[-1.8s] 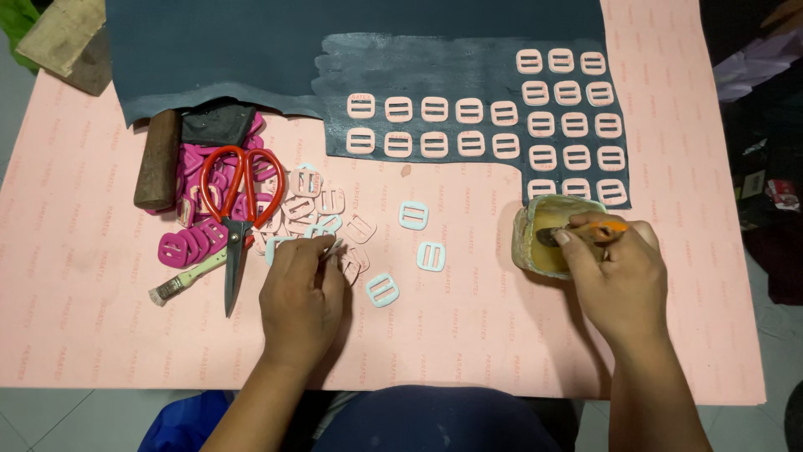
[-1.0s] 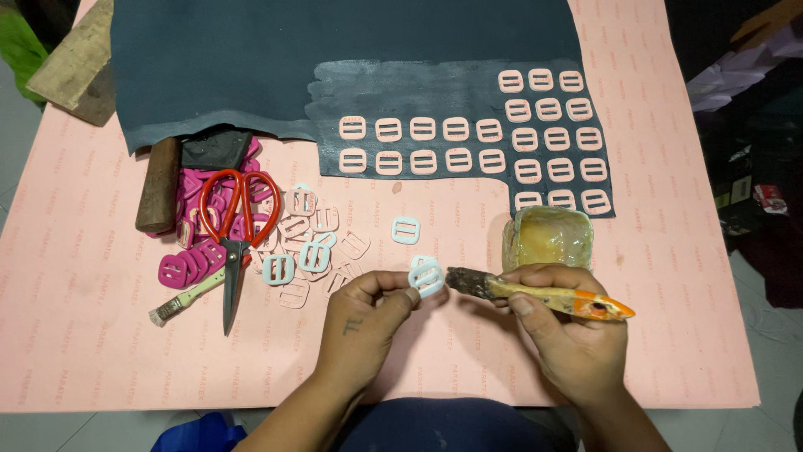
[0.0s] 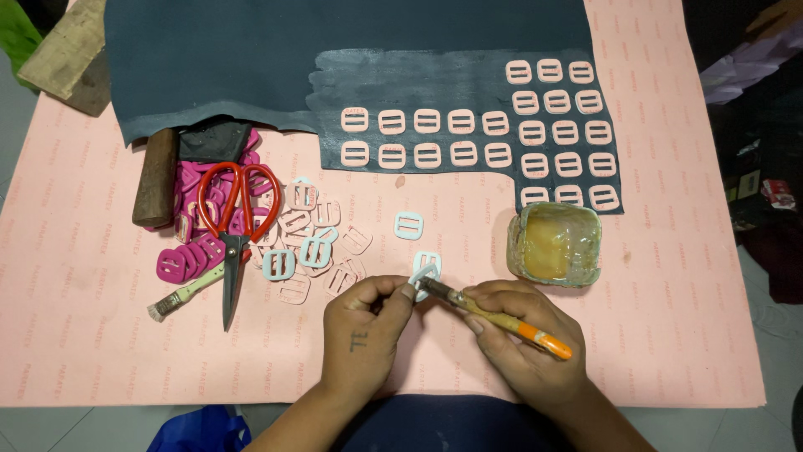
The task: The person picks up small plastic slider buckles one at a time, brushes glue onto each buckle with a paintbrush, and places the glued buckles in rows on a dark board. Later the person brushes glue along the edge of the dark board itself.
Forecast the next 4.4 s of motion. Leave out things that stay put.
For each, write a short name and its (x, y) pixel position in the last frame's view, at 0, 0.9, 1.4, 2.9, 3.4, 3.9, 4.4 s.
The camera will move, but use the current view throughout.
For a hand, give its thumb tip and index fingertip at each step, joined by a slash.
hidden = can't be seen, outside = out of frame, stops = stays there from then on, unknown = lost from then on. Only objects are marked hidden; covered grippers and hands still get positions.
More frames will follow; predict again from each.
orange-handled paintbrush: (496, 318) (262, 208) outside outside outside outside outside
pale blue slider buckle: (423, 279) (208, 195) outside (227, 161) stops
pale blue and pink slider buckle: (355, 239) (355, 239) hidden outside outside outside outside
left hand: (408, 288)/(417, 286) (191, 198)/(203, 198) outside outside outside outside outside
right hand: (473, 320)/(482, 299) (249, 213)/(254, 199) outside outside outside outside outside

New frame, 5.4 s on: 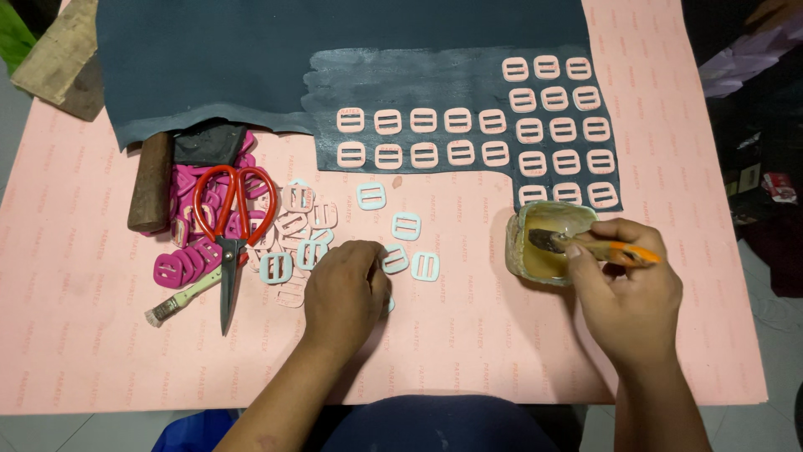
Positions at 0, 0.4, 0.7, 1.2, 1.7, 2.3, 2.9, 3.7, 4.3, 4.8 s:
orange-handled paintbrush: (595, 249) (647, 234) (472, 267) (314, 299) (224, 284) (191, 316) (175, 340) (164, 347) (219, 328) (351, 268)
pale blue and pink slider buckle: (394, 260) (176, 270) stops
pale blue and pink slider buckle: hidden hidden (267, 286) (160, 298) (190, 282) (193, 290) (187, 289) (196, 298) (163, 253) (288, 255)
pale blue and pink slider buckle: hidden hidden (142, 283) (142, 283) (142, 283) (142, 283) (142, 283) (142, 283) (164, 280) (183, 277)
left hand: (379, 267)/(377, 262) (380, 258)/(381, 256) (263, 293)/(264, 281) (145, 309)/(162, 296) (162, 296)/(176, 285) (167, 296)/(181, 291) (157, 297)/(176, 292) (164, 302)/(182, 293) (147, 252)/(149, 241) (165, 286)/(170, 273)
right hand: (577, 252)/(600, 234) (610, 234)/(628, 219) (457, 270)/(466, 256) (307, 300)/(312, 287) (212, 293)/(218, 277) (182, 320)/(179, 305) (162, 341)/(156, 331) (168, 353)/(143, 343) (209, 331)/(207, 322) (334, 267)/(346, 259)

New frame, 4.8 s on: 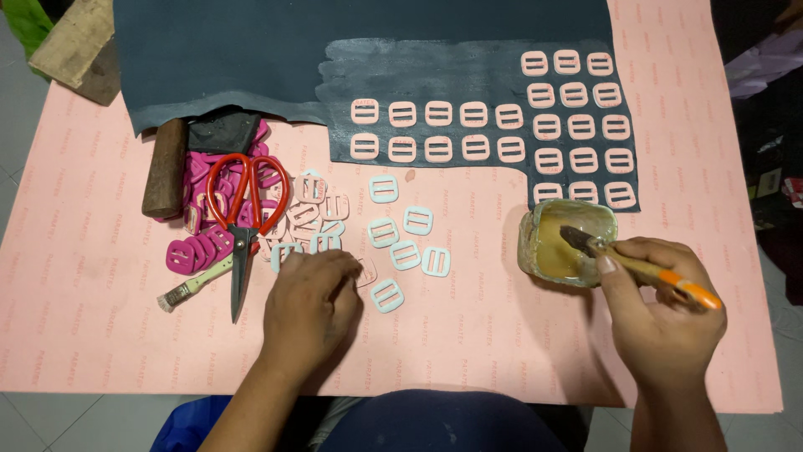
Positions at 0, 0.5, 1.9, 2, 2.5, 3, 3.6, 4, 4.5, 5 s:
orange-handled paintbrush: (641, 267) outside outside outside outside outside outside outside hidden hidden
pale blue and pink slider buckle: (364, 271) (463, 286) (629, 285) (628, 281) (644, 284) (737, 246) outside stops
pale blue slider buckle: (325, 244) (325, 244) (325, 244) (325, 244) (325, 244) (325, 244) (325, 244) outside hidden hidden
left hand: (346, 283)/(354, 266) (448, 300)/(442, 282) (609, 297)/(608, 285) (605, 289)/(601, 281) (617, 291)/(611, 277) (693, 250)/(692, 235) outside outside unknown
right hand: (606, 265)/(624, 254) (764, 282)/(784, 275) (785, 338)/outside (800, 327)/outside (777, 367)/outside outside outside outside unknown

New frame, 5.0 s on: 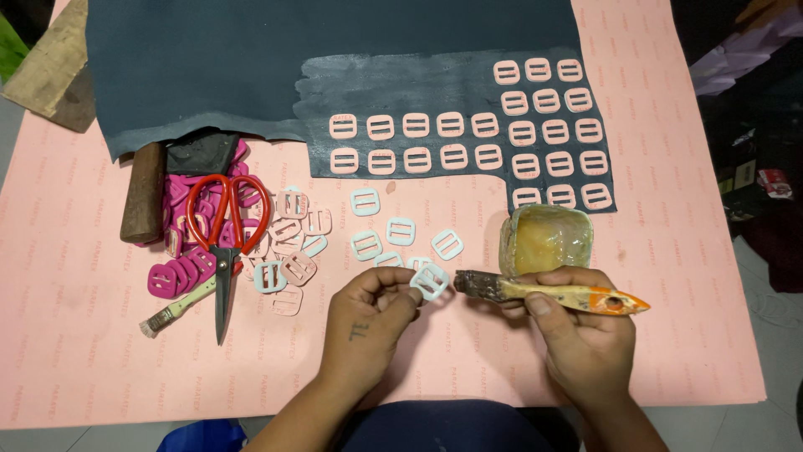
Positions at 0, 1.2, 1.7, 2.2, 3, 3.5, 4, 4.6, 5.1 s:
orange-handled paintbrush: (550, 294) (539, 229) (508, 264) (502, 261) (529, 243) (549, 239) (548, 244) (525, 234) (502, 262)
pale blue slider buckle: (429, 281) (440, 223) (439, 221) (447, 211) (366, 247) (414, 242) stops
pale blue and pink slider buckle: (299, 267) (299, 267) (299, 267) (299, 267) (299, 267) (299, 267) (359, 205) (450, 224) (446, 219)
left hand: (416, 291)/(419, 279) (425, 225)/(431, 222) (423, 226)/(433, 226) (427, 227)/(441, 222) (351, 254)/(352, 248) (364, 278)/(364, 271) (364, 223)/(355, 205) (439, 242)/(442, 238) (433, 237)/(442, 238)
right hand: (540, 298)/(548, 278) (522, 232)/(532, 218) (487, 272)/(502, 249) (488, 271)/(489, 252) (514, 251)/(518, 237) (534, 247)/(536, 233) (531, 254)/(534, 237) (512, 245)/(516, 226) (494, 275)/(492, 253)

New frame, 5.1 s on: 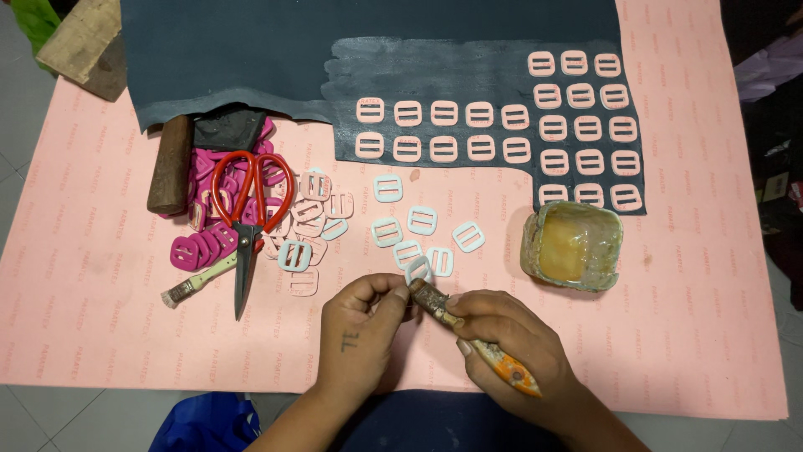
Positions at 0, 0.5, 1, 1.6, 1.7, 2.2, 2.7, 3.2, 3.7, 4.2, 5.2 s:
orange-handled paintbrush: (476, 338) (490, 339) (492, 360) (532, 326) (536, 320) (544, 314) (579, 307) (603, 303) (635, 303) (650, 244) (550, 283)
pale blue and pink slider buckle: (418, 272) (422, 298) (419, 278) (385, 261) (367, 251) (375, 263) (375, 267) (386, 263) (382, 253) stops
pale blue slider buckle: (295, 256) (295, 256) (295, 256) (295, 256) (295, 256) (295, 256) (295, 256) (295, 256) (325, 254) (334, 262) (458, 270)
left hand: (402, 290)/(414, 290) (407, 298)/(411, 303) (401, 284)/(407, 288) (375, 269)/(376, 271) (356, 259)/(356, 261) (359, 267)/(360, 251) (348, 271)/(347, 252) (371, 285)/(368, 268) (318, 285)/(313, 264) (337, 273)/(320, 260) (445, 287)/(449, 278)
right hand: (466, 349)/(463, 328) (486, 354)/(480, 342) (475, 363)/(472, 347) (515, 331)/(516, 316) (520, 326)/(521, 310) (528, 323)/(532, 302) (558, 316)/(564, 293) (581, 309)/(589, 288) (611, 304)/(625, 287) (641, 250)/(660, 227) (544, 294)/(554, 274)

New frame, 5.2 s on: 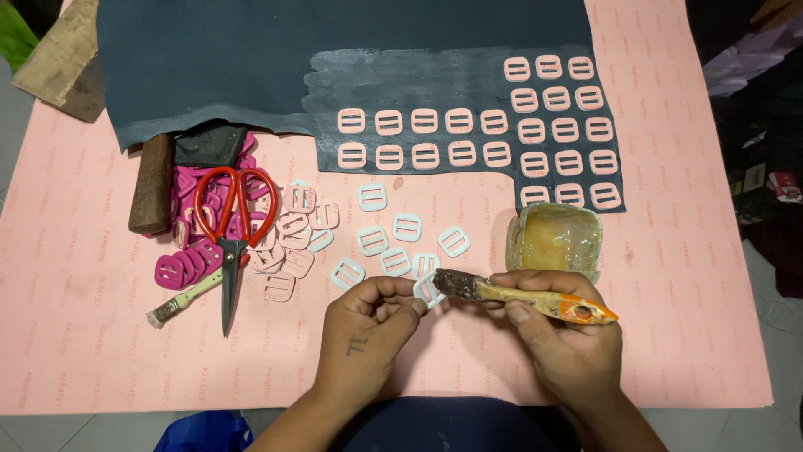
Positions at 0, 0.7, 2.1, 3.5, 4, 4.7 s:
orange-handled paintbrush: (524, 296) (493, 341) (555, 283) (501, 322) (484, 355) (516, 302)
pale blue slider buckle: (429, 289) (425, 283) (284, 310) (294, 325) stops
pale blue and pink slider buckle: (279, 288) (279, 288) (279, 288) (410, 294) (400, 282) (407, 297)
left hand: (419, 306)/(424, 295) (409, 293)/(417, 288) (261, 315)/(263, 296) (410, 321)/(413, 297) (379, 300)/(395, 289) (391, 303)/(397, 295)
right hand: (519, 308)/(528, 288) (486, 356)/(488, 335) (544, 293)/(555, 272) (490, 337)/(495, 310) (485, 374)/(478, 359) (505, 319)/(515, 296)

